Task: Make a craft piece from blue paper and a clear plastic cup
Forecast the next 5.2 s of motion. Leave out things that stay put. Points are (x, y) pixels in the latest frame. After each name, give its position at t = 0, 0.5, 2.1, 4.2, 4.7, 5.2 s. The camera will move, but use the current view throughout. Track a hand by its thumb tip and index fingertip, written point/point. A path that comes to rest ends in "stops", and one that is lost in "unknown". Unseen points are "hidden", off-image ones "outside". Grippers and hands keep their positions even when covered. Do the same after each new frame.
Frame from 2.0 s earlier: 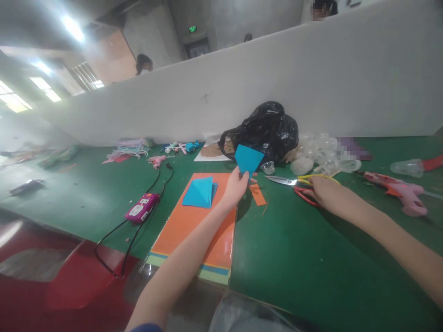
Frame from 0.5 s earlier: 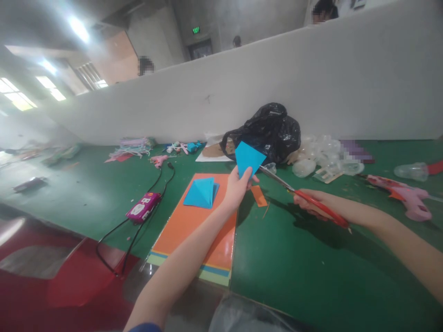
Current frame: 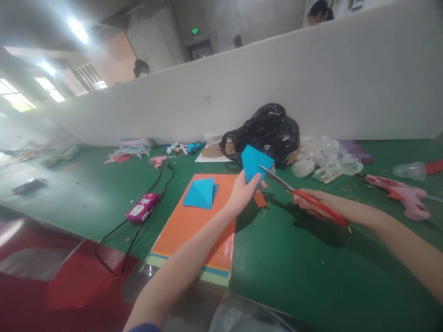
folded blue paper: (255, 163) (258, 165) (261, 167) (271, 174) (271, 174) (274, 177)
left hand: (268, 172)/(262, 178) (269, 174)/(264, 181) (272, 176)/(265, 182) (284, 186)/(277, 190) (284, 185)/(276, 190) (286, 190)/(279, 195)

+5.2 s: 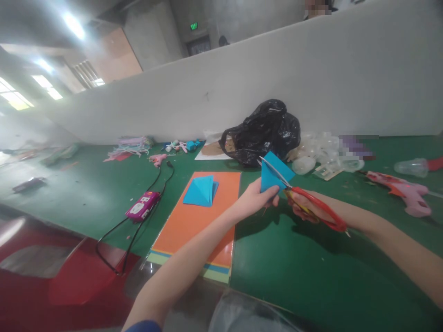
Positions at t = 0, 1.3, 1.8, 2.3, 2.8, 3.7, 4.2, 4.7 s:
folded blue paper: (274, 174) (272, 177) (271, 178) (268, 178) (270, 182) (280, 185) (275, 185) (274, 187)
red and yellow scissors: (292, 190) hidden (290, 190) (289, 188) (288, 198) (288, 205) stops
left hand: (286, 187)/(280, 192) (284, 183)/(270, 194) (280, 180)/(271, 194) (287, 188)/(275, 192) (293, 201)/(281, 196) (293, 199)/(285, 176) (274, 188)/(276, 187) (276, 187)/(278, 190)

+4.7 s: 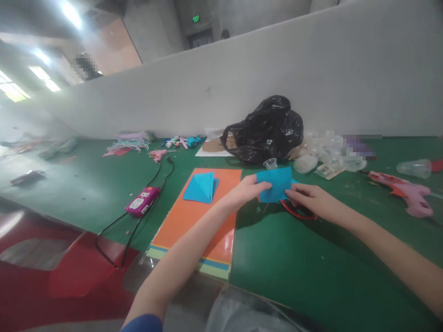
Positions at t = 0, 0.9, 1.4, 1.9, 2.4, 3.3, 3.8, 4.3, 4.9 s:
folded blue paper: (275, 184) (206, 186) stops
red and yellow scissors: (288, 203) (284, 189) (283, 188) (284, 188) (284, 188) (292, 178) (288, 178) (291, 174) (291, 174)
left hand: (277, 184)/(279, 188) (201, 181)/(208, 185) (207, 181)/(215, 177) (204, 181)/(215, 177) (210, 174)/(213, 174) (209, 180)/(213, 175) (209, 181)/(213, 180) (209, 180)/(211, 180) (209, 178)/(211, 176)
right hand: (287, 190)/(303, 205) (281, 197)/(286, 209) (281, 198)/(285, 210) (283, 194)/(288, 206) (300, 201)/(302, 200) (310, 187)/(305, 181) (307, 185)/(302, 181) (396, 179)/(395, 182) (284, 171)/(275, 158)

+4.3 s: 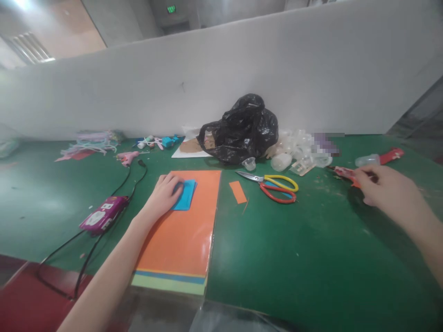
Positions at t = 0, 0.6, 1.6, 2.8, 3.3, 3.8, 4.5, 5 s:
small clear plastic cup: (249, 164) (249, 163) (260, 180) (255, 193) stops
large pink glue gun: (357, 176) (357, 176) (357, 176) hidden (363, 179) (375, 172) (398, 153) (391, 151)
left hand: (185, 185)/(188, 186) (185, 183)/(187, 181) (266, 194)/(254, 173) (264, 203)/(263, 191) stops
right hand: (355, 174)/(355, 177) (262, 171)/(253, 159) (272, 190)/(266, 191) unknown

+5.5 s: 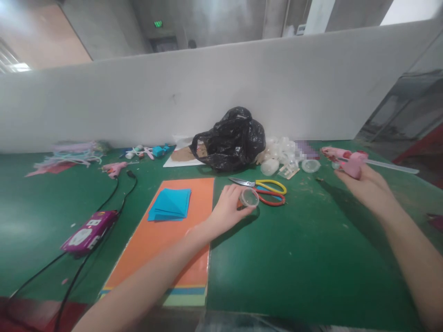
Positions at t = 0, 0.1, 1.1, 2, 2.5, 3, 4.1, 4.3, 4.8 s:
small clear plastic cup: (249, 198) (249, 197) (245, 190) (248, 190) (248, 191) (249, 191) (246, 190) (244, 187) (240, 184)
large pink glue gun: (347, 161) (344, 163) (289, 185) (283, 188) (284, 189) (284, 188) stops
left hand: (257, 207)/(257, 194) (257, 206)/(257, 193) (252, 198)/(247, 185) (254, 199)/(249, 186) (255, 199)/(250, 186) (255, 199)/(250, 187) (253, 197)/(248, 186) (250, 195)/(245, 184) (247, 192)/(241, 181)

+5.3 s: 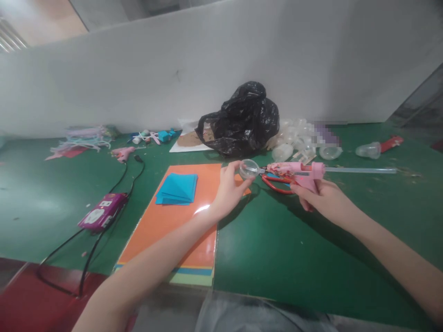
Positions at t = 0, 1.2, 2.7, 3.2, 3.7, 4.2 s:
small clear plastic cup: (248, 169) (249, 169) (255, 175) stops
left hand: (254, 178)/(250, 166) (255, 178)/(249, 166) (261, 184)/(257, 171) (263, 186)/(260, 172) stops

